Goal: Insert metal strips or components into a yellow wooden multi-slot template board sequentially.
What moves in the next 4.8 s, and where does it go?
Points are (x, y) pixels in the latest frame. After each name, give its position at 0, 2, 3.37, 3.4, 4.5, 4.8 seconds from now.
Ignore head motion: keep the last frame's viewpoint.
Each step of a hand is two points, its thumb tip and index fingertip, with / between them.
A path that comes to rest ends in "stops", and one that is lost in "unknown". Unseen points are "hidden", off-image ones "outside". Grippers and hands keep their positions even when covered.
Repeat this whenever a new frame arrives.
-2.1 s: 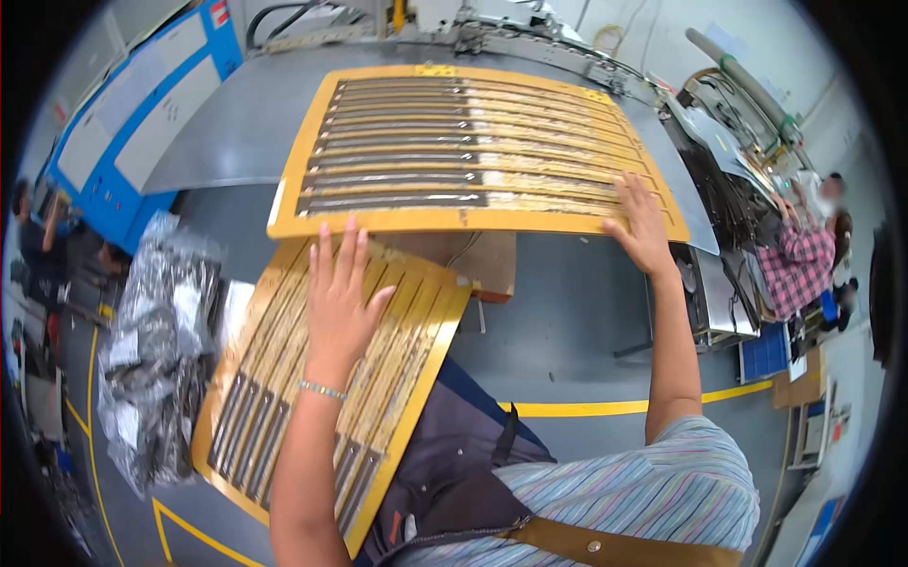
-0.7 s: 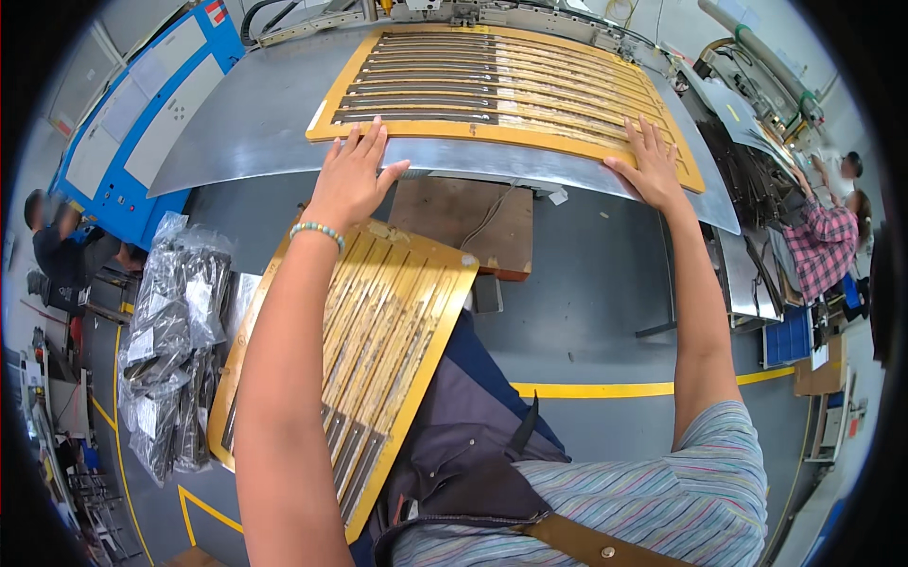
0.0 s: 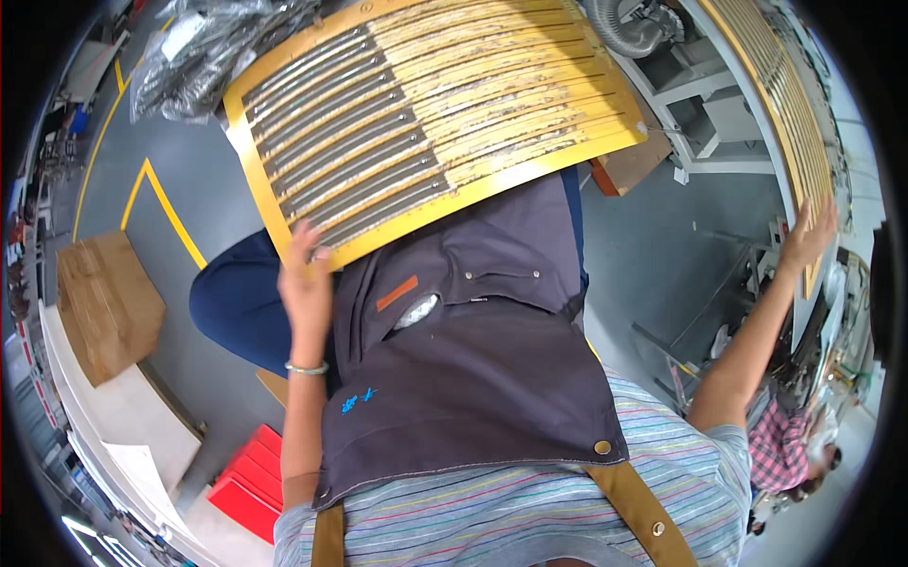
yellow slotted template board: (785, 106) (673, 36) stops
bunch of dark zipper strips: (340, 145) (337, 157) (310, 149) (310, 149) (352, 139) (364, 152)
left hand: (326, 251)/(317, 232) (325, 254)/(314, 237) (314, 243)/(310, 236) (307, 242)/(301, 234) (307, 206)/(299, 207) (309, 197)/(305, 201)
right hand: (808, 199)/(826, 190) (790, 395)/(779, 430) (388, 143)/(376, 166) (416, 110)/(394, 139) (343, 152)/(344, 139) (345, 169)/(329, 152)

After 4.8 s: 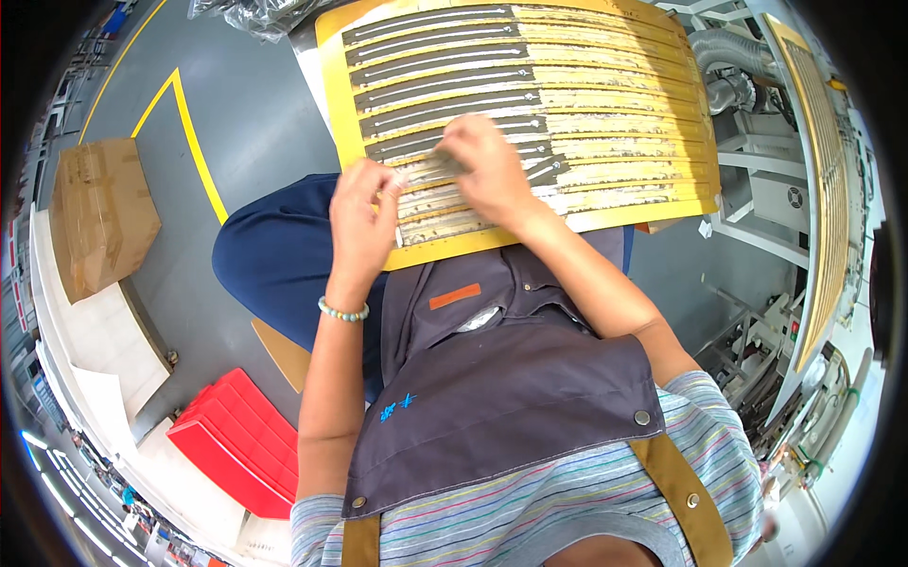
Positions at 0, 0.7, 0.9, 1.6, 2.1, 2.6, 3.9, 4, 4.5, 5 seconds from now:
bunch of dark zipper strips: (497, 160) (524, 107) (472, 148) (476, 118) (478, 75) (472, 83) (460, 46) (467, 46) (467, 19) (116, 71)
left hand: (403, 184)/(395, 186) (377, 162)/(367, 163) (387, 162)/(377, 167) (384, 126)/(378, 128) (374, 106)/(364, 109) (373, 108)/(362, 110) (369, 58)/(362, 57) (388, 45)/(378, 45) (360, 32)/(355, 36) (234, 61)/outside
right hand: (449, 163)/(440, 140) (501, 61)/(484, 69) (415, 147)/(409, 119) (403, 134)/(397, 106) (422, 75)/(422, 48) (420, 88)/(405, 60) (391, 45)/(392, 25) (403, 42)/(403, 23) (399, 26)/outside (178, 77)/(207, 60)

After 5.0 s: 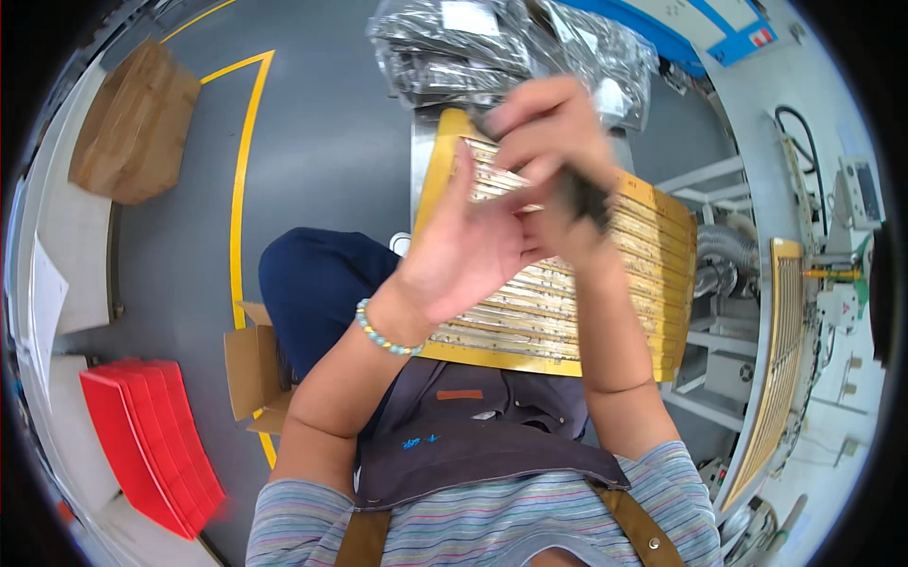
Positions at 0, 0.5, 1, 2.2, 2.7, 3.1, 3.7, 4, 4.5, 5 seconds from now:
bunch of dark zipper strips: (560, 170) (274, 380) (294, 380) hidden hidden hidden hidden hidden hidden hidden
bundle of dark olive zipper strips: hidden hidden hidden (545, 15) (542, 14) (562, 20) outside (710, 26) (721, 382) (614, 301)
left hand: (451, 139)/(570, 180) (282, 359)/(284, 367) (289, 400)/(273, 396) (470, 225)/(447, 191) unknown
right hand: (519, 178)/(496, 156) (517, 299)/(509, 282) (565, 302)/(562, 292) (530, 22)/outside (524, 14)/(536, 8) (555, 3)/(552, 6) outside (767, 22)/(752, 10) (751, 345)/(736, 336) (627, 239)/(625, 243)

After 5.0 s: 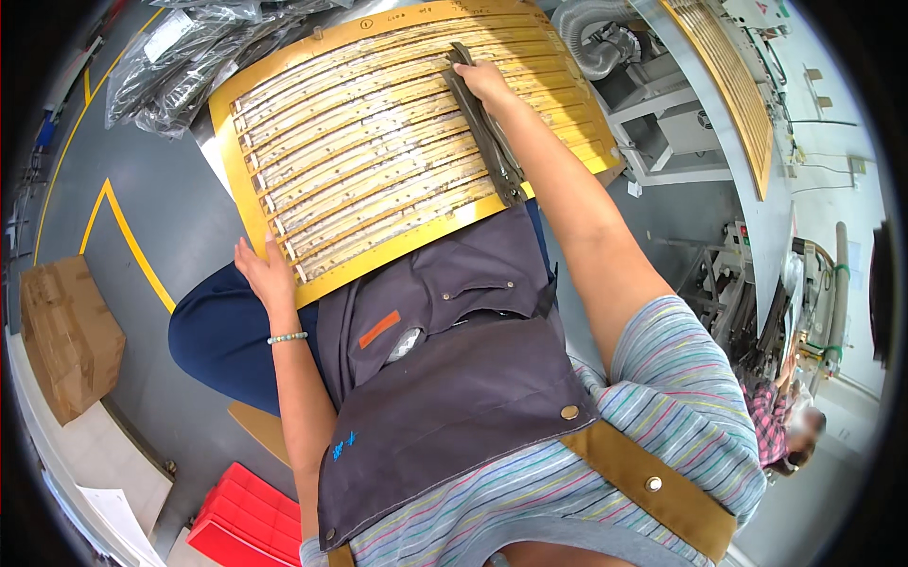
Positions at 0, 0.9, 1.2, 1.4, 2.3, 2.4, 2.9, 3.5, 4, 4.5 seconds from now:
dark olive zipper strip: hidden hidden (486, 121) (476, 125) (382, 243) (382, 241) (378, 240) stops
left hand: (266, 233)/(241, 233) (243, 246)/(232, 235) (318, 235)/(320, 220) (403, 248)/(400, 213) (308, 277)/(305, 278) (303, 274)/(300, 276) (299, 274)/(296, 276) (296, 267)/(259, 263) stops
right hand: (456, 63)/(462, 69) (483, 122)/(495, 112) (487, 120)/(496, 120) (478, 137)/(479, 126) (386, 238)/(392, 237) (382, 236)/(389, 237) (376, 234)/(386, 237) (375, 233)/(386, 236) (374, 234)/(382, 236) (374, 228)/(386, 228)

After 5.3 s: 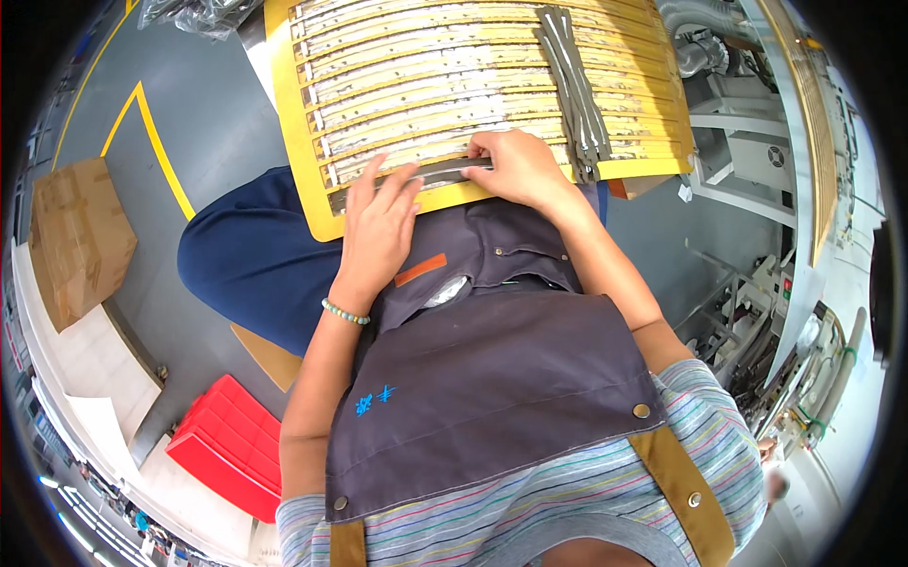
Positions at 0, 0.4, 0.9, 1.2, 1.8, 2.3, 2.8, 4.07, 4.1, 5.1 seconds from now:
dark olive zipper strip: hidden hidden hidden hidden (585, 119) (486, 178) (441, 181) (394, 184) (395, 180) (405, 157)
left hand: (409, 205)/(411, 177) (450, 210)/(454, 179) (457, 207)/(460, 175) (482, 202)/(498, 166) (444, 182)/(460, 149) (440, 153)/(471, 154) (408, 172)/(416, 164) (343, 190)/(337, 187) (339, 183)/(334, 181) (332, 172)/(327, 178)
right hand: (469, 171)/(481, 160) (488, 164)/(497, 155) (491, 159)/(500, 147) (581, 130)/(589, 125) (591, 135)/(596, 137) (520, 227)/(514, 221) (443, 160)/(424, 135) (385, 192)/(395, 201) (386, 185)/(397, 193) (407, 154)/(417, 160)

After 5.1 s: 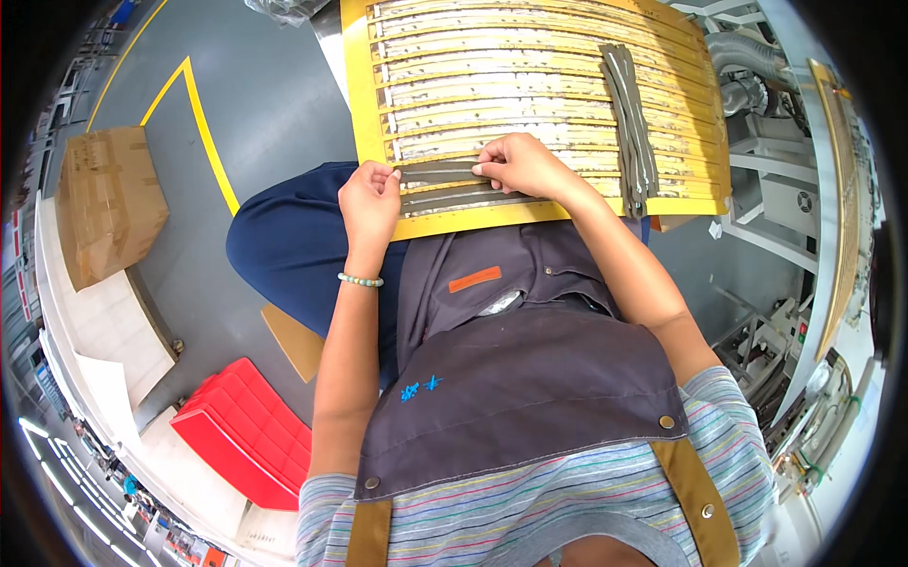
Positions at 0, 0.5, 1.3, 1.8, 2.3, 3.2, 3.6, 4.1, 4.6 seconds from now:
left hand: (398, 174)/(391, 179) (397, 175)/(391, 179) (405, 168)/(370, 156) (401, 169)/(369, 158) (402, 168)/(368, 162) (402, 169)/(350, 154) (399, 168)/(346, 150) (495, 202)/(504, 171) (517, 203)/(523, 169)
right hand: (475, 168)/(483, 175) (474, 167)/(483, 175) (471, 166)/(482, 175) (489, 160)/(502, 163) (490, 162)/(501, 166) (490, 161)/(501, 165) (486, 157)/(498, 162) (545, 164)/(555, 160) (547, 156)/(566, 153)

